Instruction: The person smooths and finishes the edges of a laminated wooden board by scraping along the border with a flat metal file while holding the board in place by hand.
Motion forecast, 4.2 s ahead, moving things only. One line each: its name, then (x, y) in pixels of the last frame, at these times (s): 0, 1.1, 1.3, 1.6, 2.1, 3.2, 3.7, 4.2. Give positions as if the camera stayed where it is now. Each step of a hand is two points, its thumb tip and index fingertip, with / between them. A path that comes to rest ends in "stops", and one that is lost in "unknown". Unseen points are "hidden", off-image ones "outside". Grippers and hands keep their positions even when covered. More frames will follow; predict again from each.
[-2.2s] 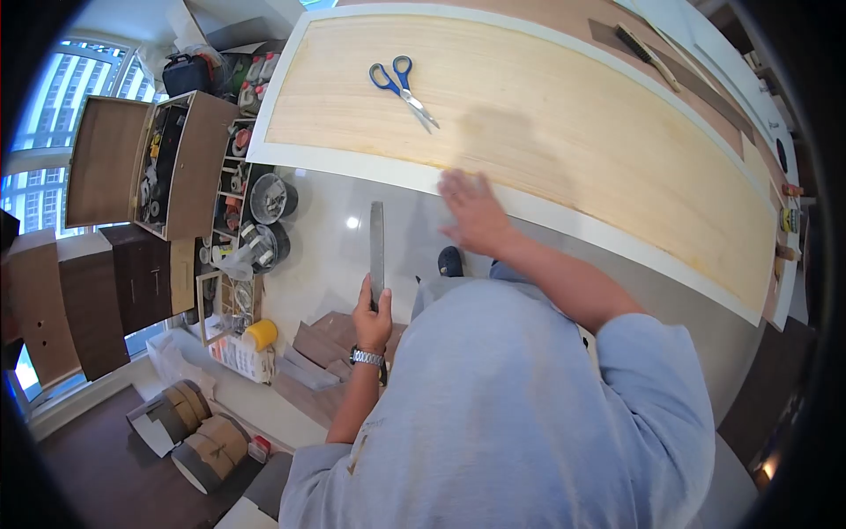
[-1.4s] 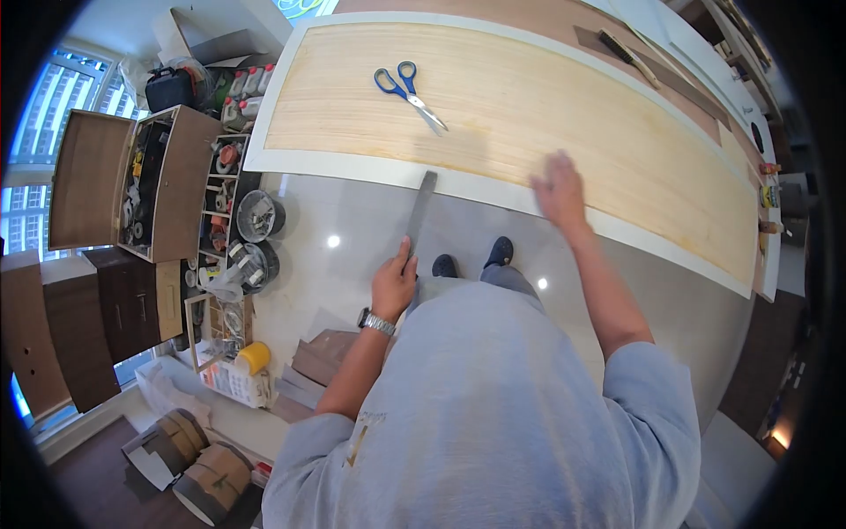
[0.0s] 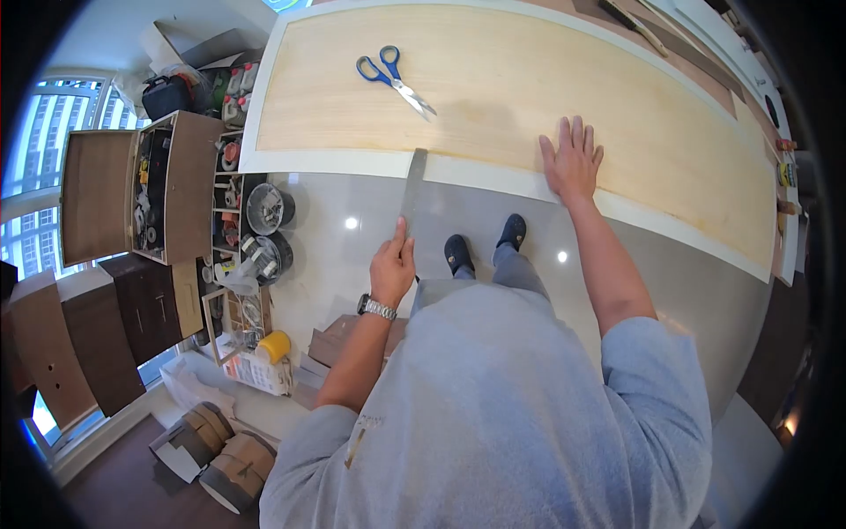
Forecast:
flat metal file with black and yellow handle: (410, 206) (444, 195) (484, 167) (447, 212) (446, 208) (479, 161) (472, 164) (451, 178)
left hand: (412, 241)/(404, 216) (439, 235)/(435, 210) (475, 201)/(472, 173) (447, 249)/(442, 224) (446, 244)/(442, 219) (472, 208)/(468, 182) (465, 203)/(461, 176) (447, 217)/(443, 191)

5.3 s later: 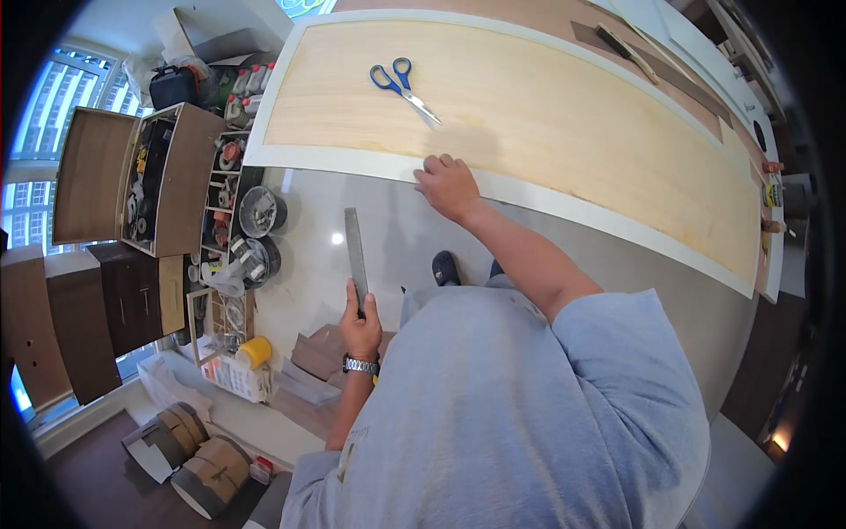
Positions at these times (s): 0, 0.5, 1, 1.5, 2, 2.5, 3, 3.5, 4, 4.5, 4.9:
flat metal file with black and yellow handle: (358, 271) (391, 239) (477, 195) (509, 191) (503, 181) (496, 185) (476, 196) (458, 205) (457, 210) (467, 192) (466, 198)
left hand: (369, 297)/(348, 280) (394, 267)/(381, 246) (466, 227)/(463, 202) (499, 226)/(499, 202) (497, 218)/(495, 193) (490, 224)/(485, 198) (474, 232)/(470, 209) (460, 239)/(454, 214) (460, 245)/(454, 221) (466, 231)/(463, 206) (467, 234)/(462, 209)
right hand: (423, 185)/(421, 179) (525, 178)/(529, 183) (582, 185)/(601, 170) (606, 165)/(626, 157) (605, 164)/(626, 156) unknown

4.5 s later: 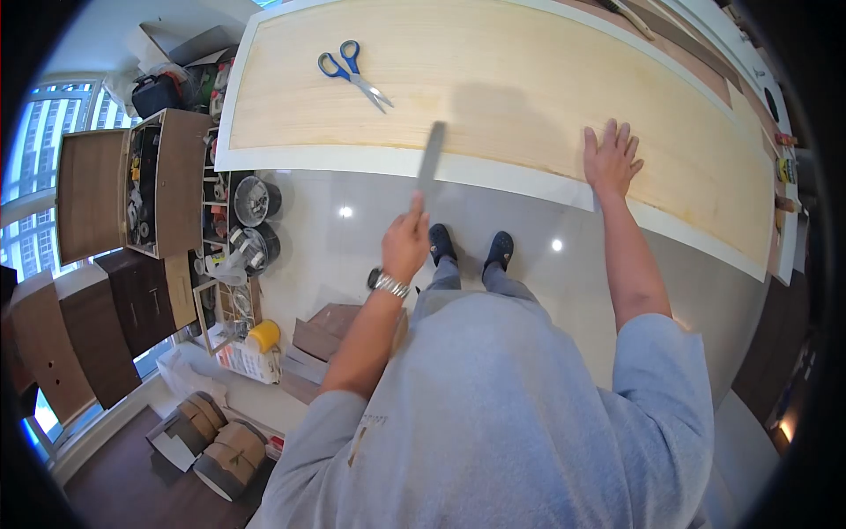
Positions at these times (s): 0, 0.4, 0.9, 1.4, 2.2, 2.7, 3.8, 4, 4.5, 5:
flat metal file with black and yellow handle: (426, 176) (425, 182) (453, 164) (470, 154) (449, 164) (458, 156) (318, 251) (411, 189) (629, 230) (495, 235)
left hand: (427, 217)/(422, 191) (429, 220)/(422, 194) (450, 207)/(445, 179) (462, 199)/(456, 171) (448, 208)/(442, 180) (454, 197)/(449, 170) (331, 283)/(303, 263) (394, 230)/(367, 191) (424, 202)/(427, 163) (395, 187)/(416, 161)

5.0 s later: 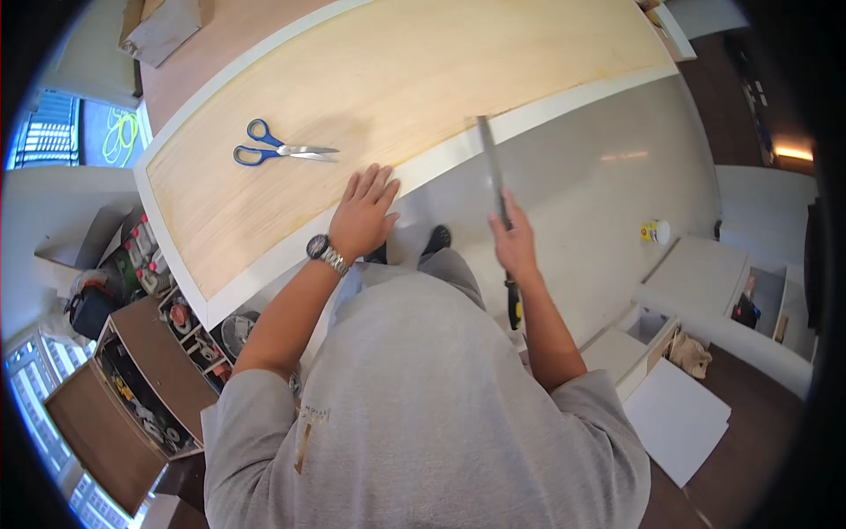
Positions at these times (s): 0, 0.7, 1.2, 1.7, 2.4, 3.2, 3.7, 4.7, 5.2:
flat metal file with black and yellow handle: (498, 192) (462, 153) (461, 154) (456, 193) (452, 152) (447, 162) (434, 198) (434, 171) (450, 174)
left hand: (393, 215)/(396, 181) (397, 205)/(401, 162) unknown
right hand: (493, 215)/(506, 186) (463, 199)/(468, 176) (463, 192)/(468, 168) (456, 224)/(460, 201) (454, 190)/(458, 167) (448, 199)/(451, 176) (436, 229)/(438, 206) (435, 203)/(439, 179) (450, 209)/(461, 184)

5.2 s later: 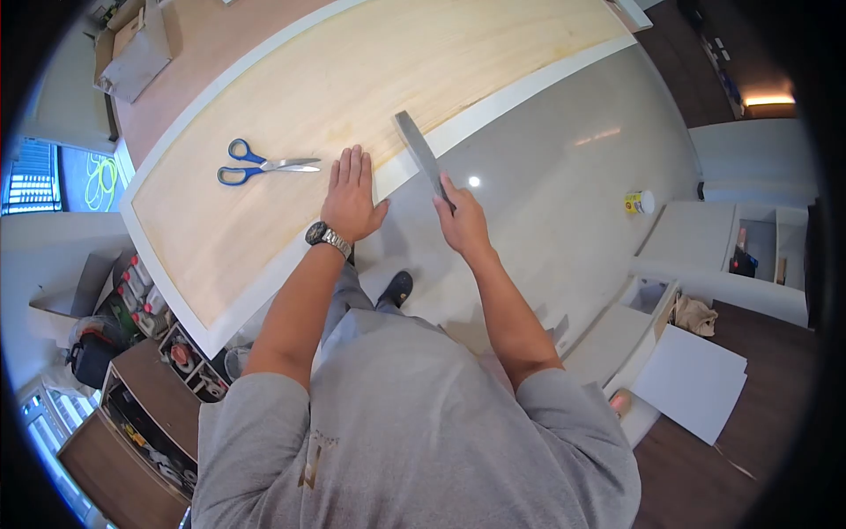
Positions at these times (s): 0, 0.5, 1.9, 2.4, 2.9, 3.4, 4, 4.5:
flat metal file with black and yellow handle: (431, 167) (481, 227) (451, 136) (456, 129) (440, 158) (441, 188) (430, 149) (432, 135)
left hand: (385, 200)/(364, 154) (405, 180)/(377, 130) unknown
right hand: (436, 201)/(443, 175) (471, 242)/(481, 222) (458, 175)/(457, 155) (459, 162)/(459, 144) (447, 194)/(447, 173) (444, 217)/(445, 197) (438, 183)/(439, 164) (436, 175)/(437, 154)

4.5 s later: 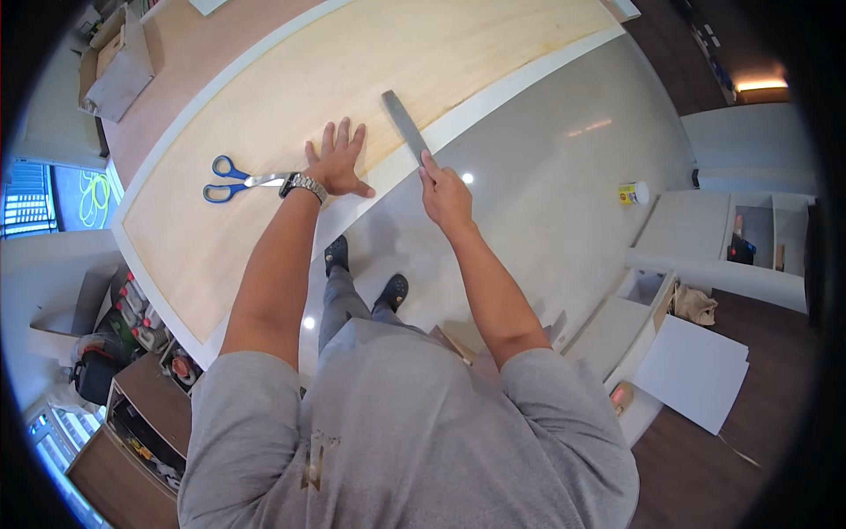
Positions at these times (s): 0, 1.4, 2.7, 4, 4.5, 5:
flat metal file with black and yellow handle: (415, 140) (444, 175) (533, 201) (468, 323) (479, 264) (440, 265)
right hand: (421, 181)/(421, 159) (443, 211)/(448, 191) (538, 224)/(545, 206) (414, 187)/(381, 178) (449, 168)/(422, 156) (440, 136)/(419, 109)

